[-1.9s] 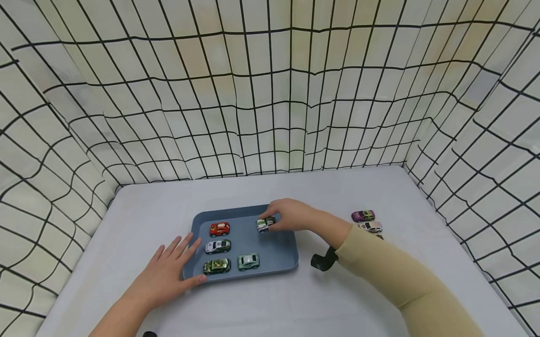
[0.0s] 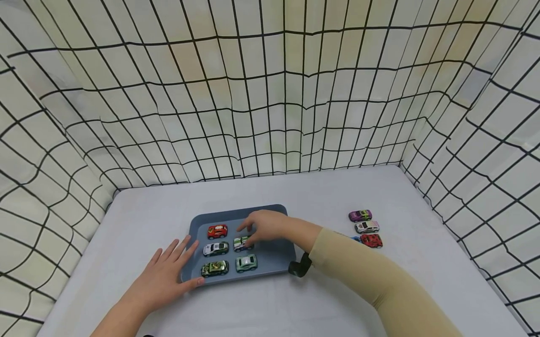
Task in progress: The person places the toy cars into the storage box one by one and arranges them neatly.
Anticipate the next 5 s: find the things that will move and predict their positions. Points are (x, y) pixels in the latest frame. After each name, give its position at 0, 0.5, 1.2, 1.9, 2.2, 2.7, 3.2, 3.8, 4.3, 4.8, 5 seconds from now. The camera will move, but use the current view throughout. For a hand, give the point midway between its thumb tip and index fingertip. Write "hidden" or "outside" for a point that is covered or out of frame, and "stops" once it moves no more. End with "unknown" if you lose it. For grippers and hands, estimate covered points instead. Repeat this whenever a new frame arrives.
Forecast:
blue toy car: (355, 239) (355, 239) (355, 239) (355, 239) (348, 243) (348, 243) (343, 239) (316, 229) (283, 222) (259, 222) (253, 223)
right hand: (231, 238) (243, 231) (294, 232) (333, 239) (336, 243) (336, 244) (332, 238) (306, 229) (274, 223) (250, 222) (244, 223)

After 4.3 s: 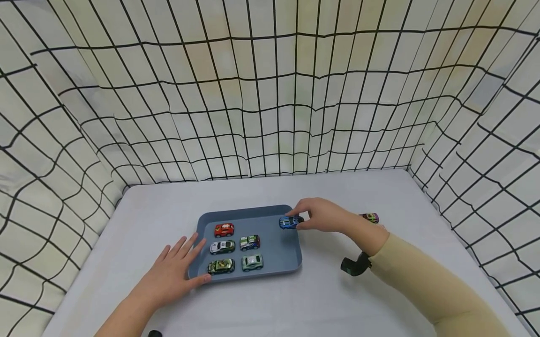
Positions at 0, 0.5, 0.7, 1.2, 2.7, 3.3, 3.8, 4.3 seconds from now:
blue toy car: (291, 222) (267, 221) (260, 223) (249, 227) stops
right hand: (281, 223) (258, 221) (251, 222) (240, 225) (238, 224) (247, 216) (271, 214) (312, 216)

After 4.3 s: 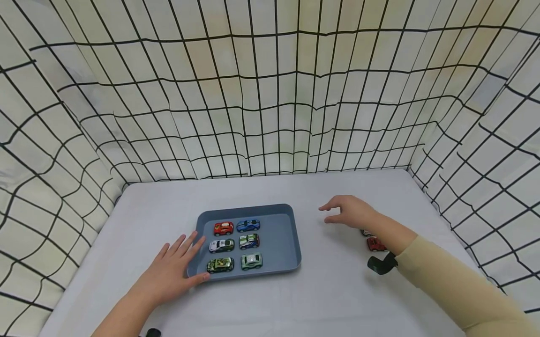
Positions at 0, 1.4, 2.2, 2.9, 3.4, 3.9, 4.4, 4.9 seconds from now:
purple toy car: hidden (366, 218) (367, 218) (360, 212) (345, 214) (315, 225) (288, 234) (280, 250)
right hand: (312, 215) (352, 217) (352, 217) (346, 211) (331, 214) (302, 225) (275, 235) (268, 250)

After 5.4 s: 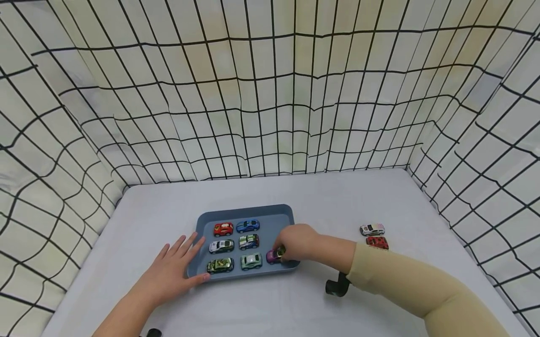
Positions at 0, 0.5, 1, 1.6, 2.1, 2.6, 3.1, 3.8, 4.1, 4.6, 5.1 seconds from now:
white and pink toy car: (372, 229) (372, 229) (372, 229) (372, 229) (372, 229) (372, 229) (372, 229) (371, 229) (371, 229) (369, 228) (363, 223)
right hand: (267, 256) (267, 255) (266, 256) (265, 249) (274, 242) (302, 231) (343, 225) (357, 229) (357, 231) (356, 231) (349, 225)

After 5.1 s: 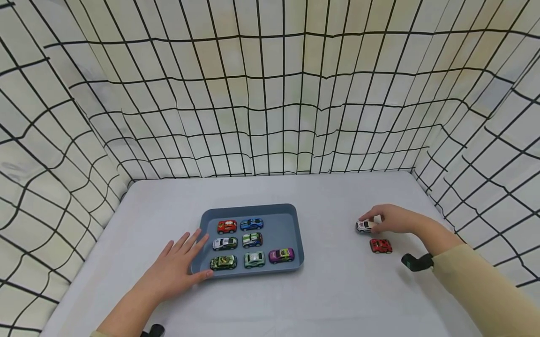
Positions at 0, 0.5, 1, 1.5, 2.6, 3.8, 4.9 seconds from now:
white and pink toy car: (368, 225) (352, 223) (325, 221) (296, 221) (280, 237) stops
right hand: (353, 226) (338, 223) (312, 221) (282, 221) (266, 235) (265, 233) (318, 231)

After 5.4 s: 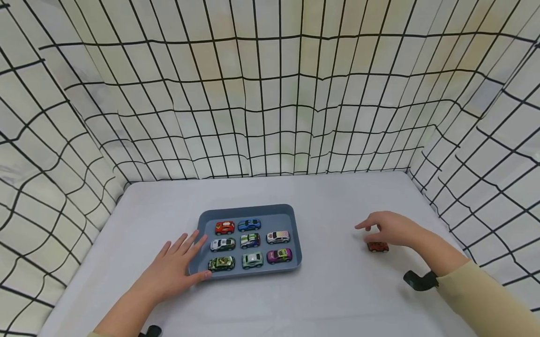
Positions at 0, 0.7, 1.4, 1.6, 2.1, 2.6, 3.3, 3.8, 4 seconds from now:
dark red toy car: (377, 245) (377, 244) (376, 243) (371, 240) (352, 234) (332, 226) (303, 216) (282, 213) (279, 213)
right hand: (349, 234) (364, 245) (363, 244) (358, 241) (339, 234) (320, 227) (291, 217) (271, 213) (267, 213)

